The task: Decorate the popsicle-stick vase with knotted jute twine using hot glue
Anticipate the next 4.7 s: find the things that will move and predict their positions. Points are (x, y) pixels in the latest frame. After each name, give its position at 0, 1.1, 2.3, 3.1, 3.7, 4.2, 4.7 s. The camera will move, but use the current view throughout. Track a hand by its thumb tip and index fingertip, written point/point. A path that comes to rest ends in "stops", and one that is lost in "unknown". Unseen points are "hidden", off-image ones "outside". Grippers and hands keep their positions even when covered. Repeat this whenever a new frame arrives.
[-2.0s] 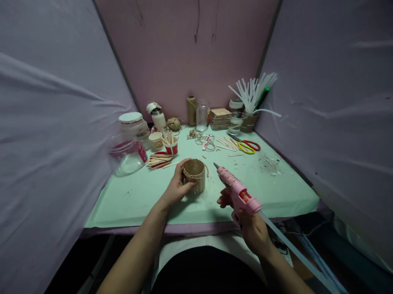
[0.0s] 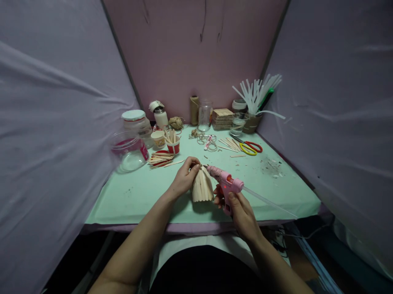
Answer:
pink hot glue gun: (227, 183) (228, 184) (228, 183) (230, 182) (265, 178) (267, 175) (268, 178)
right hand: (229, 191)/(216, 190) (231, 190)/(218, 192) (230, 190)/(222, 198) (232, 190)/(223, 198) (263, 186)/(252, 187) (266, 177)/(270, 171) (203, 161)/(201, 162)

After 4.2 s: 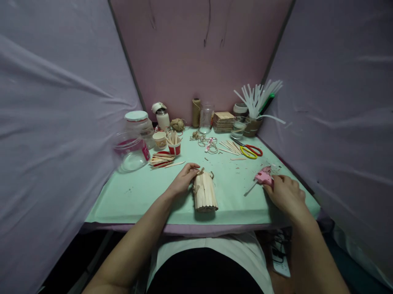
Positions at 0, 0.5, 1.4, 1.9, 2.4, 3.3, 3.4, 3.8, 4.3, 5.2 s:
knotted jute twine: (203, 171) (202, 170) (203, 172) (204, 173) (205, 178) (205, 183) (205, 183) (206, 183) (211, 175) (204, 179)
left hand: (199, 170)/(199, 168) (200, 170)/(201, 167) (201, 171)/(202, 168) (201, 171)/(202, 165) (201, 176)/(205, 170) (202, 185)/(206, 170) (203, 184)/(207, 170) (207, 188)/(208, 167) (203, 176)/(206, 164) (203, 181)/(200, 183)
right hand: (265, 180)/(269, 175) (203, 162)/(202, 164) (208, 170)/(207, 168) (207, 170)/(205, 172) (209, 178)/(208, 178) (210, 185)/(209, 182) (209, 185)/(209, 183) (214, 183)/(215, 185) (221, 177)/(220, 179) (206, 181)/(206, 182)

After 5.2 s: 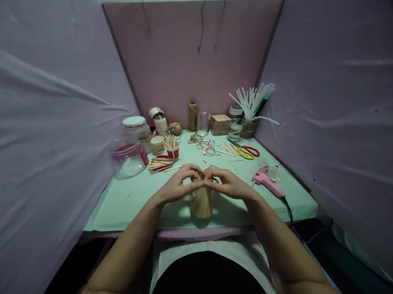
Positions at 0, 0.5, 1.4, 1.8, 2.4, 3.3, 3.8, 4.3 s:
popsicle-stick vase: (201, 199) (201, 197) (196, 201) (197, 206) (199, 210) (193, 202) (198, 202) (201, 203)
knotted jute twine: (203, 182) (197, 179) (192, 189) (190, 189) (191, 191) (194, 180) stops
left hand: (203, 184)/(200, 186) (198, 184)/(196, 187) (187, 196)/(189, 196) (192, 192)/(196, 190) (194, 193)/(195, 194) (186, 178)/(189, 181) (189, 182)/(191, 184) (192, 185)/(194, 181)
right hand: (205, 184)/(206, 185) (211, 182)/(212, 175) (203, 199)/(200, 181) (204, 201)/(197, 185) (203, 205)/(194, 189) (258, 183)/(257, 174) (249, 182)/(248, 175) (202, 181)/(197, 179)

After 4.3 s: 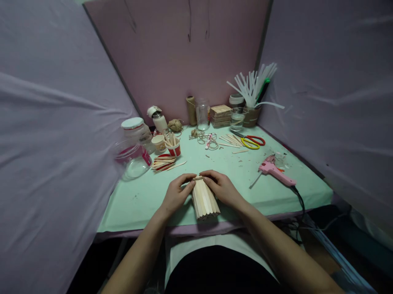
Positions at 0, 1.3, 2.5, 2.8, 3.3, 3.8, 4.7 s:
pink hot glue gun: (274, 171) (274, 171) (257, 169) (240, 183) (228, 184) (225, 182) (225, 182)
knotted jute twine: (198, 178) (200, 179) (201, 177) (203, 174) stops
left hand: (194, 181)/(197, 177) (193, 181)/(194, 180) (195, 174)/(197, 177) (200, 170)/(201, 172) (203, 168)/(204, 169) stops
right hand: (204, 177)/(199, 175) (218, 170)/(214, 169) (262, 175)/(256, 182) (248, 190)/(242, 197) (236, 193)/(233, 199) (233, 192)/(234, 200) (233, 190)/(238, 199)

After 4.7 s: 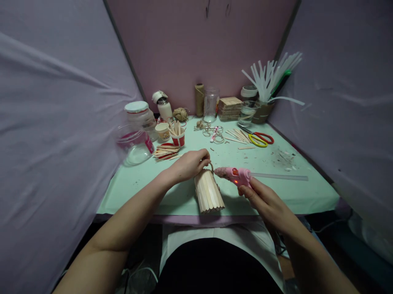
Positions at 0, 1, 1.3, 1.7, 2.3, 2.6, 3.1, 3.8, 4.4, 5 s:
pink hot glue gun: (236, 176) (237, 175) (236, 175) (235, 174) (233, 174) (232, 174) (229, 174) (224, 173) (257, 174) (283, 175)
right hand: (240, 186)/(243, 195) (241, 184)/(240, 193) (241, 184)/(238, 191) (239, 183)/(239, 193) (238, 182)/(239, 193) (237, 182)/(238, 192) (234, 182)/(237, 193) (230, 182)/(233, 193) unknown

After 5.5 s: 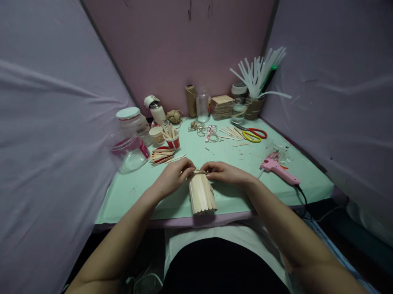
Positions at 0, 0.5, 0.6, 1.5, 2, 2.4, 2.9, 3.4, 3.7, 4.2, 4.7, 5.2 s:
popsicle-stick vase: (202, 194) (199, 199) (201, 201) (209, 166) (210, 167) (210, 168) (208, 168) (207, 169) (206, 169) (205, 169) (207, 168) (209, 166)
knotted jute twine: (199, 172) (199, 177) (202, 179) (209, 165) (211, 164) (206, 164) (203, 164) (202, 165) (202, 165) (204, 166) (208, 166) (210, 165)
left hand: (194, 168)/(195, 169) (190, 175)/(192, 176) (191, 177)/(192, 178) (202, 167)/(205, 157) (206, 167)/(208, 166) (204, 167)/(208, 161) (204, 165)/(205, 164) (202, 164)/(204, 165) (202, 164)/(205, 165) (202, 164)/(205, 167) (208, 173)/(210, 162) (210, 169)/(208, 168)
right hand: (204, 176)/(201, 175) (206, 180)/(204, 180) (207, 181)/(206, 181) (217, 164)/(209, 159) (219, 164)/(214, 162) (210, 169)/(209, 163) (208, 167)/(208, 166) (209, 169)/(203, 169) (208, 169)/(203, 171) (206, 168)/(206, 172) (219, 169)/(215, 159) (217, 164)/(215, 162)

